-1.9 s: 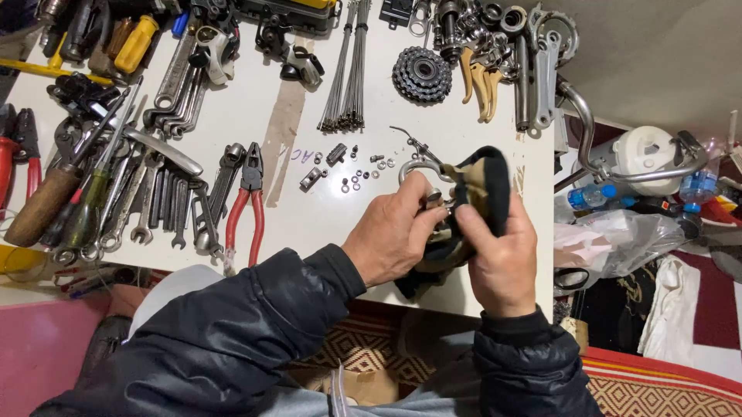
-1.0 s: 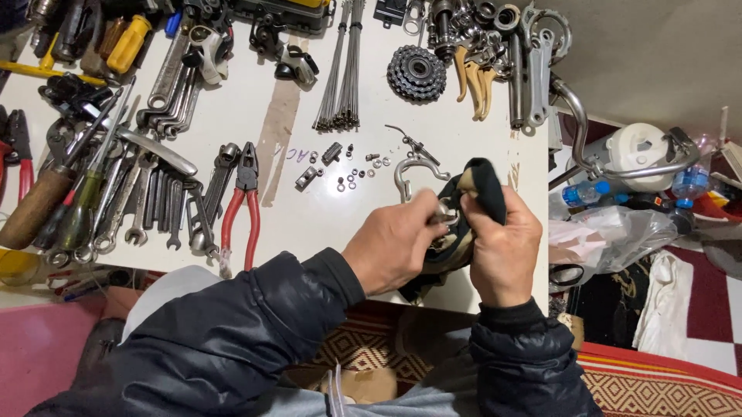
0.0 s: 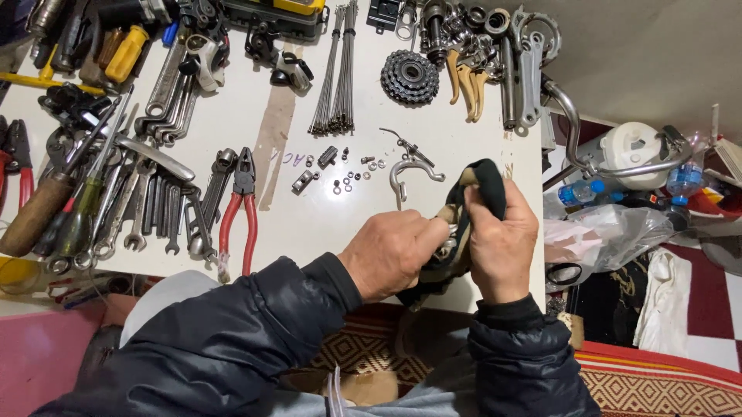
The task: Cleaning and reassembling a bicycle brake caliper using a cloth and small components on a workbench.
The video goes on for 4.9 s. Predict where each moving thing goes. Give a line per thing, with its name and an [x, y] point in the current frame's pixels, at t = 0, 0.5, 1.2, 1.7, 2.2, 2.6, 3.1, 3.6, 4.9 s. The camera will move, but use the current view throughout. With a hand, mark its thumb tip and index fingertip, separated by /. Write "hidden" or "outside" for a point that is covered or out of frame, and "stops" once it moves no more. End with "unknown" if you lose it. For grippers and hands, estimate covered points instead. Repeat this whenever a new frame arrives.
black and tan cloth: [461, 226] [454, 225] [456, 221] [456, 227] [454, 253] [440, 268] [452, 240] [444, 236] [444, 226]
silver slotted brake caliper arm: [446, 232] [441, 232] [437, 225] [436, 222] [430, 240] [413, 232] [435, 236] [424, 233] [414, 211]
left hand: [426, 225]/[433, 238] [421, 222]/[427, 233] [418, 229]/[427, 235] [425, 225]/[429, 225] [437, 241]/[436, 229] [415, 229]/[406, 235] [437, 237]/[436, 233] [418, 227]/[424, 220] [428, 222]/[434, 225]
right hand: [467, 187]/[464, 185] [447, 198]/[450, 195] [464, 191]/[467, 191] [474, 189]/[466, 187] [455, 208]/[462, 230] [438, 216]/[446, 248] [483, 187]/[466, 217] [437, 205]/[439, 215] [461, 197]/[455, 201]

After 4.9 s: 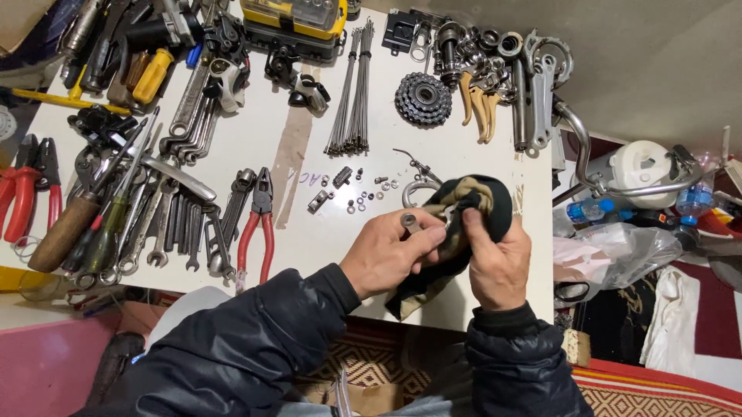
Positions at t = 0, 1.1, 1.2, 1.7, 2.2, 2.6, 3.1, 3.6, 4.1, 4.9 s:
black and tan cloth: [454, 237] [449, 244] [450, 243] [442, 245] [448, 228] [437, 243] [433, 248] [431, 247] [439, 242] [442, 238]
silver slotted brake caliper arm: [424, 222] [417, 220] [418, 218] [413, 220] [417, 215] [415, 221] [410, 217] [411, 220] [421, 218] [426, 227]
left hand: [438, 233]/[444, 236] [430, 214]/[431, 237] [427, 212]/[430, 231] [433, 226]/[428, 239] [406, 190]/[419, 212] [415, 197]/[425, 223] [422, 204]/[418, 249] [414, 199]/[425, 229] [417, 198]/[427, 229] [418, 192]/[434, 230]
right hand: [471, 210]/[465, 214] [473, 196]/[466, 199] [492, 193]/[483, 197] [452, 209]/[449, 220] [486, 199]/[454, 194] [443, 212]/[439, 206] [433, 225]/[435, 211] [433, 226]/[436, 207] [461, 206]/[459, 195] [466, 208]/[473, 192]

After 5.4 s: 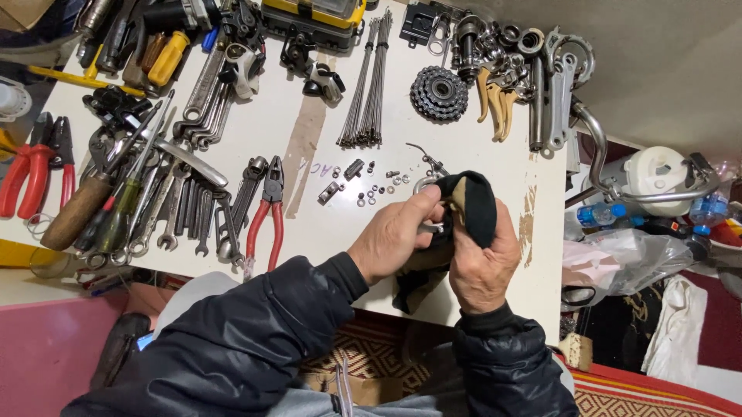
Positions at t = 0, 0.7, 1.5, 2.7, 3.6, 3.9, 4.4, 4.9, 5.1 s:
black and tan cloth: [452, 229] [455, 230] [460, 225] [460, 229] [450, 247] [448, 251] [451, 272] [450, 283] [440, 282]
silver slotted brake caliper arm: [432, 225] hidden hidden [443, 185] [445, 182] [448, 186] [456, 203] [459, 210] [457, 203]
left hand: [440, 186]/[459, 227] [443, 208]/[449, 234] [456, 224]/[450, 245] [454, 214]/[450, 175] [442, 205]/[445, 176] [447, 213]/[451, 181] [470, 240]/[468, 184] [471, 243]/[474, 191] [457, 233]/[461, 192]
right hand: [449, 211]/[460, 195] [453, 213]/[462, 199] [468, 206]/[476, 191] [447, 209]/[463, 198] [473, 218]/[455, 208] [451, 215]/[462, 195] [463, 216]/[461, 214] [466, 230]/[458, 218] [452, 227]/[451, 223]

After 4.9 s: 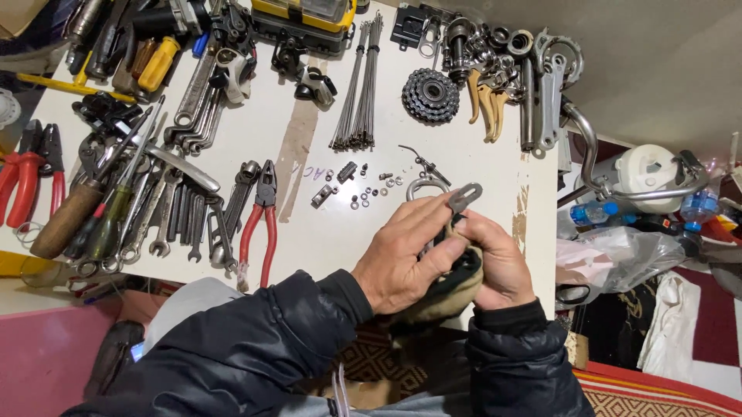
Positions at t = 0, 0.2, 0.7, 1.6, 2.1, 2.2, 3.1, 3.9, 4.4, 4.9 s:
black and tan cloth: [446, 284] [435, 284] [430, 281] [430, 270] [432, 266] [430, 265] [417, 262] [428, 260] [420, 261] [417, 272]
silver slotted brake caliper arm: [452, 211] [450, 204] [444, 193] [422, 210] [418, 211] [415, 207] [422, 185] [413, 187] stops
left hand: [464, 244]/[466, 191] [451, 234]/[454, 193] [428, 211]/[445, 193] [402, 180]/[425, 203] [393, 174]/[422, 197] [391, 171]/[422, 194] [398, 178]/[414, 186] [395, 171]/[416, 177] [414, 186]/[421, 178] [430, 205]/[425, 191]
right hand: [461, 230]/[453, 218] [446, 228]/[446, 224] [457, 221]/[451, 212] [443, 210]/[444, 203] [461, 202]/[464, 192] [455, 209]/[457, 199] [424, 227]/[426, 213] [453, 220]/[456, 210] [442, 218]/[448, 202] [442, 216]/[433, 207]

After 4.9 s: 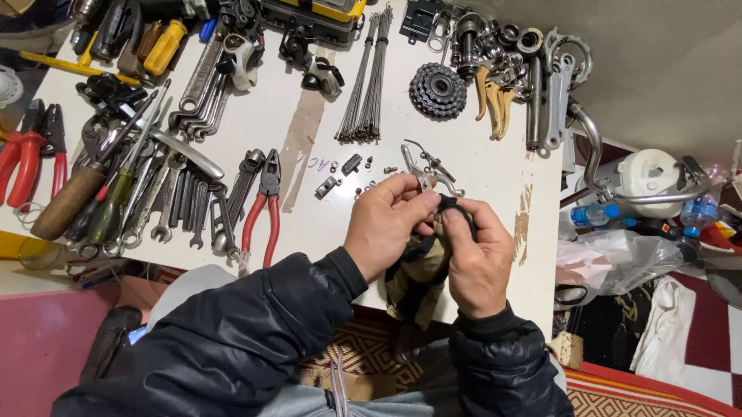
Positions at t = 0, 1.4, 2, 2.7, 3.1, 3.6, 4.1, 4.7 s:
black and tan cloth: [421, 264] [425, 261] [444, 229] [436, 222] [431, 221] [433, 231] [439, 240] [436, 242]
silver slotted brake caliper arm: [420, 177] [404, 176] [398, 171] [406, 175] [411, 176] [414, 177] [430, 180] [436, 178]
left hand: [436, 198]/[431, 184] [417, 176]/[415, 176] [413, 173]/[411, 172] [426, 195]/[422, 199] [424, 188]/[424, 191] [432, 196]/[430, 201] [433, 203]/[435, 204] [438, 202]/[439, 203]
right hand: [448, 210]/[440, 200] [450, 221]/[476, 190] [461, 239]/[459, 224] [459, 201]/[437, 207] [458, 205]/[443, 207] [455, 200]/[446, 209] [444, 221]/[452, 230] [440, 225]/[452, 227]

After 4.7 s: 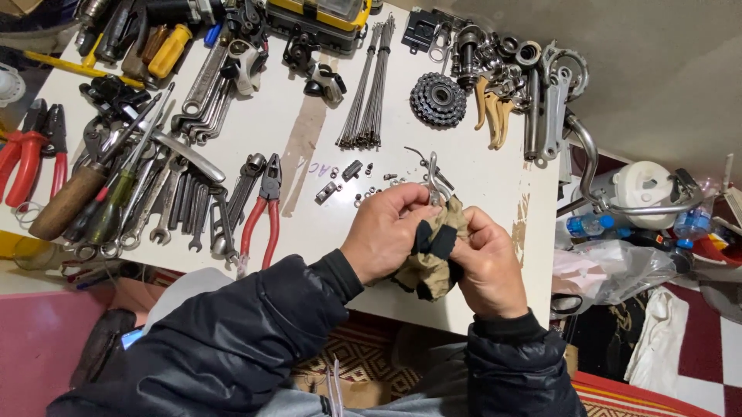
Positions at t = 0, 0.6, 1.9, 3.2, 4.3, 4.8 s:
black and tan cloth: [432, 249] [435, 251] [451, 234] [428, 266] [445, 261] [430, 264]
silver slotted brake caliper arm: [432, 186] [429, 189] [394, 182] [416, 201] [436, 212] [425, 200]
left hand: [434, 210]/[435, 211] [436, 210]/[434, 215] [405, 181]/[406, 191] [430, 213]/[419, 216] [445, 223]/[439, 222] [435, 216]/[429, 218]
right hand: [437, 233]/[448, 235] [437, 239]/[450, 239] [483, 216]/[490, 193] [432, 227]/[436, 225] [454, 231]/[456, 232] [441, 227]/[441, 222]

